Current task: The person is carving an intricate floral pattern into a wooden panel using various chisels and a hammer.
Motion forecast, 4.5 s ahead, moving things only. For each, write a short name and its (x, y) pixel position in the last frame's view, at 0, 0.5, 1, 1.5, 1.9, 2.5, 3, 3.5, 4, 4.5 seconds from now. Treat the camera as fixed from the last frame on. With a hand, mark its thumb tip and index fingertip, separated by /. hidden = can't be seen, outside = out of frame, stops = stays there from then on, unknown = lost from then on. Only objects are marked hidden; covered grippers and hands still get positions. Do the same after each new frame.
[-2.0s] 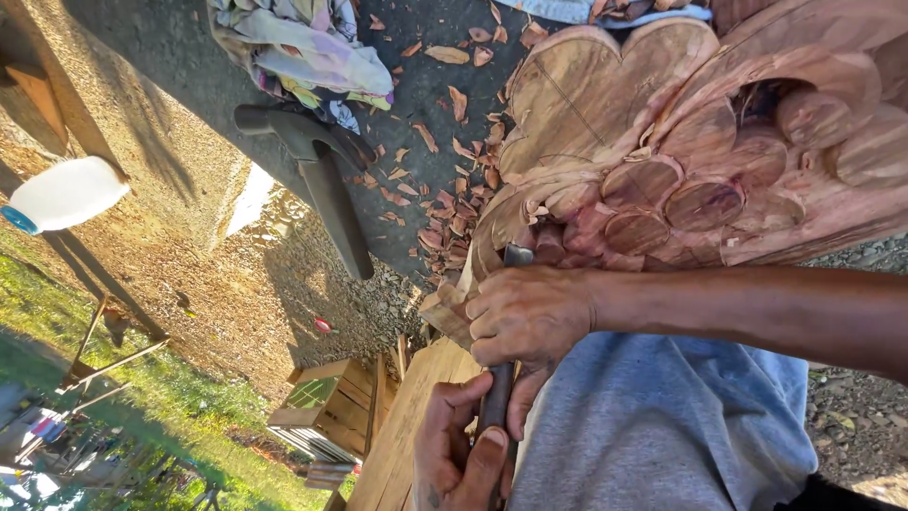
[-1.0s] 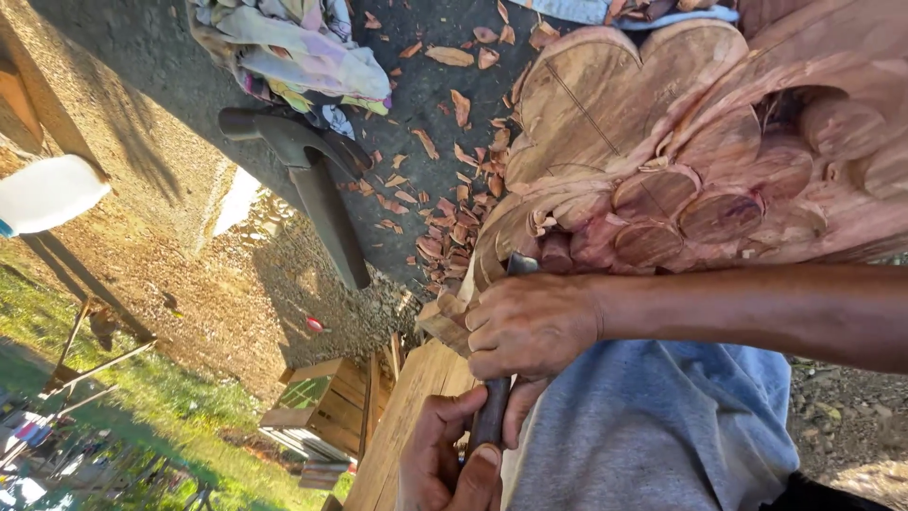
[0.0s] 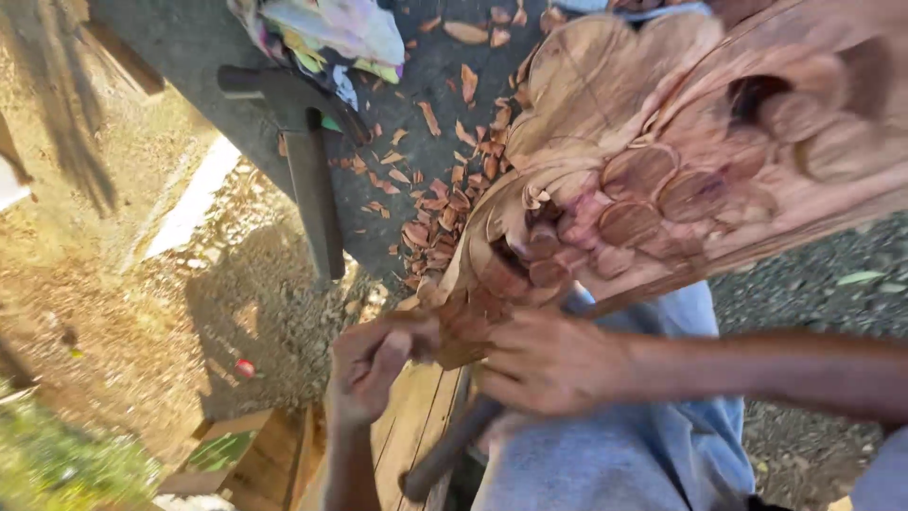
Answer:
wide chisel with long dark wooden handle: (471, 423) outside outside outside outside outside hidden hidden hidden hidden
narrow gouge with brown wooden handle: hidden hidden hidden hidden hidden hidden (683, 480) (508, 348) (498, 343) (484, 320)
left hand: (422, 341)/(439, 320) (529, 277)/(511, 230) (528, 264)/(510, 217) (530, 251)/(512, 207) (527, 248)/(510, 200) (532, 260)/(516, 212) (496, 345)/(500, 313) (495, 370)/(498, 343) (490, 363)/(495, 348) (479, 340)/(481, 326)
right hand: (501, 430)/(498, 370) outside outside unknown

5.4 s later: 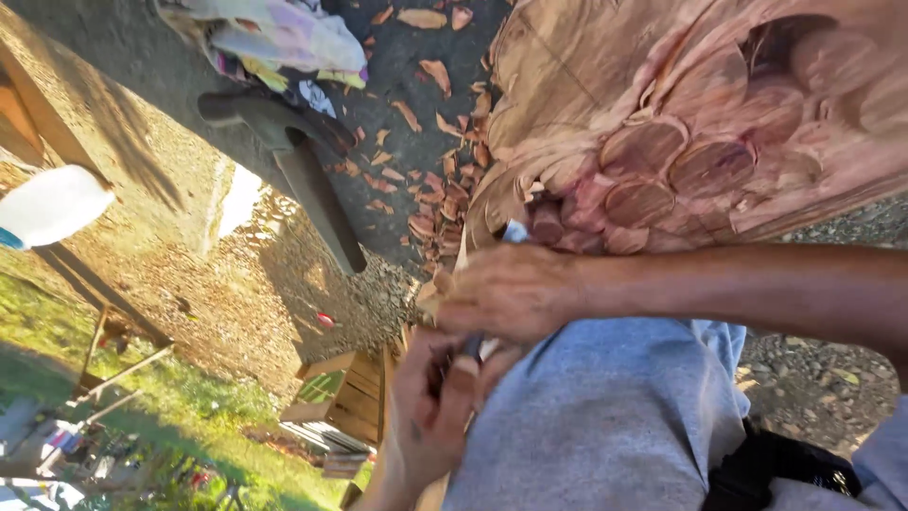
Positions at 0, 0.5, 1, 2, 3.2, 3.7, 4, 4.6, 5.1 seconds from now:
wide chisel with long dark wooden handle: outside outside outside outside outside outside (620, 84) (837, 408) (464, 375)
narrow gouge with brown wooden handle: (474, 343) (486, 359) (475, 371) (614, 465) hidden hidden hidden hidden hidden
left hand: (466, 359)/(471, 347) (472, 370)/(475, 358) (474, 389)/(477, 373) (542, 215)/(518, 205) (507, 203)/(473, 183) (495, 231)/(464, 206) (502, 224)/(476, 211) (506, 253)/(478, 211) (473, 402)/(472, 355)
right hand: (489, 384)/(451, 314) (500, 418)/(468, 346) (499, 422)/(477, 351) (602, 413)/(641, 358) unknown

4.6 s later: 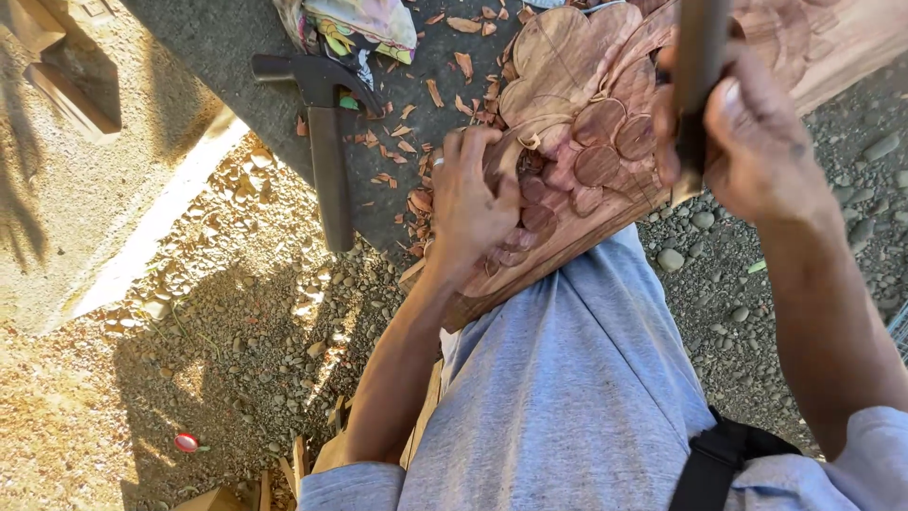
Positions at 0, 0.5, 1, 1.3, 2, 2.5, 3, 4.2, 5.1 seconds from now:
wide chisel with long dark wooden handle: (697, 78) (462, 281) (470, 273) (470, 276) (469, 273) (462, 269) (449, 243) (449, 232) (472, 222)
left hand: (505, 177)/(495, 134) (462, 321)/(462, 288) (466, 322)/(463, 294) (465, 326)/(461, 295) (466, 316)/(464, 287) (458, 310)/(455, 290) (438, 284)/(444, 262) (438, 264)/(444, 241) (460, 265)/(459, 240)
right hand: (722, 97)/(667, 74) (477, 317)/(469, 268) (488, 311)/(477, 262) (490, 314)/(478, 262) (490, 310)/(479, 260) (480, 301)/(474, 252) (450, 267)/(454, 231) (449, 261)/(469, 221) (475, 270)/(479, 209)

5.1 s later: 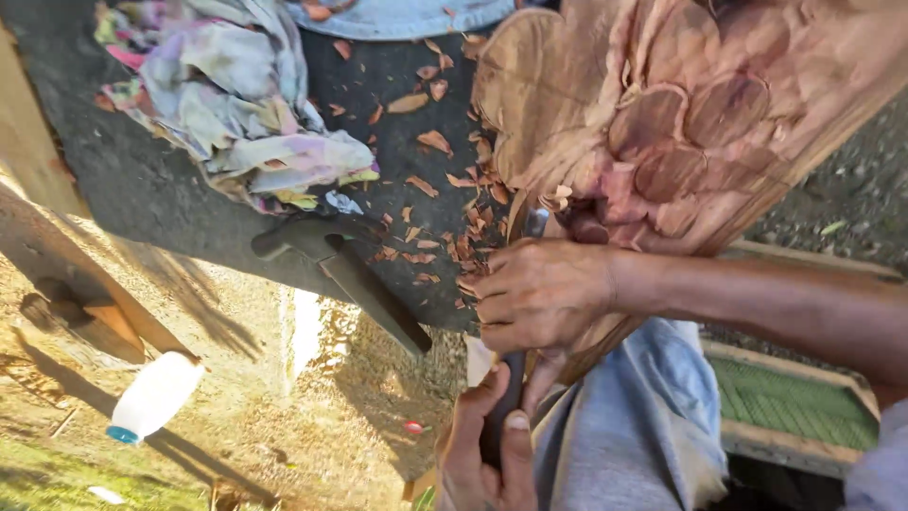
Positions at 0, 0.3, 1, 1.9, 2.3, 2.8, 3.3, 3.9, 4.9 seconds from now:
wide chisel with long dark wooden handle: (512, 363) (520, 365) (490, 369) (477, 336) (471, 330) (501, 472) (585, 446) (560, 427) (545, 401)
left hand: (516, 418)/(508, 377) (516, 420)/(504, 377) (469, 415)/(476, 373) (320, 483)/(335, 463) (266, 426)/(271, 432) (267, 461)/(296, 456) (525, 261)/(554, 196) (447, 444)/(485, 383) (543, 442)/(534, 393)
right hand: (539, 406)/(519, 330) (547, 412)/(531, 333) (513, 398)/(522, 331) (488, 380)/(517, 308) (484, 375)/(506, 305) outside/(513, 432) (580, 491)/(594, 411) (553, 471)/(571, 396) (575, 450)/(542, 380)

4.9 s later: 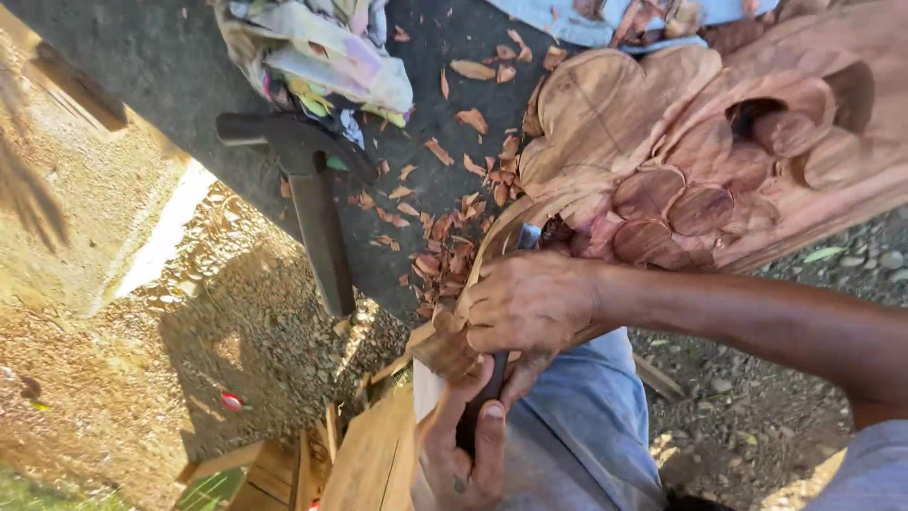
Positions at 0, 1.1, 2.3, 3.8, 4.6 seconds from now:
wide chisel with long dark wooden handle: (495, 363) (485, 346) (453, 298) (475, 327) (442, 223)
left hand: (485, 403)/(483, 356) (468, 378)/(470, 344) (365, 377)/(359, 380) (459, 378)/(469, 330) (428, 285)/(470, 250)
right hand: (517, 413)/(498, 342) (496, 383)/(490, 315) (452, 346)/(475, 283) (492, 350)/(512, 309) (462, 273)/(480, 193)

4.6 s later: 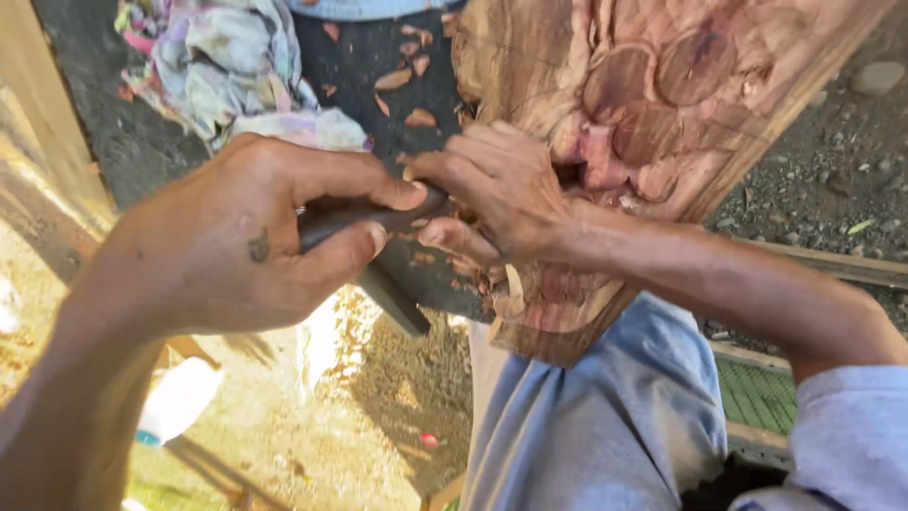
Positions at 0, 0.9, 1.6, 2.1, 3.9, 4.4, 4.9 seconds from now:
wide chisel with long dark wooden handle: (404, 207) outside outside outside outside outside hidden
dark claw hammer: hidden (277, 223) (330, 204) (232, 284) (302, 238) (283, 224) (297, 257)
left hand: (380, 253)/(413, 217) (340, 226)/(274, 199) (354, 194)/(321, 209) (269, 276)/(257, 255) (278, 248)/(287, 247) (285, 176)/(292, 180) (303, 204)/(319, 204)
right hand: (422, 240)/(420, 171) outside unknown

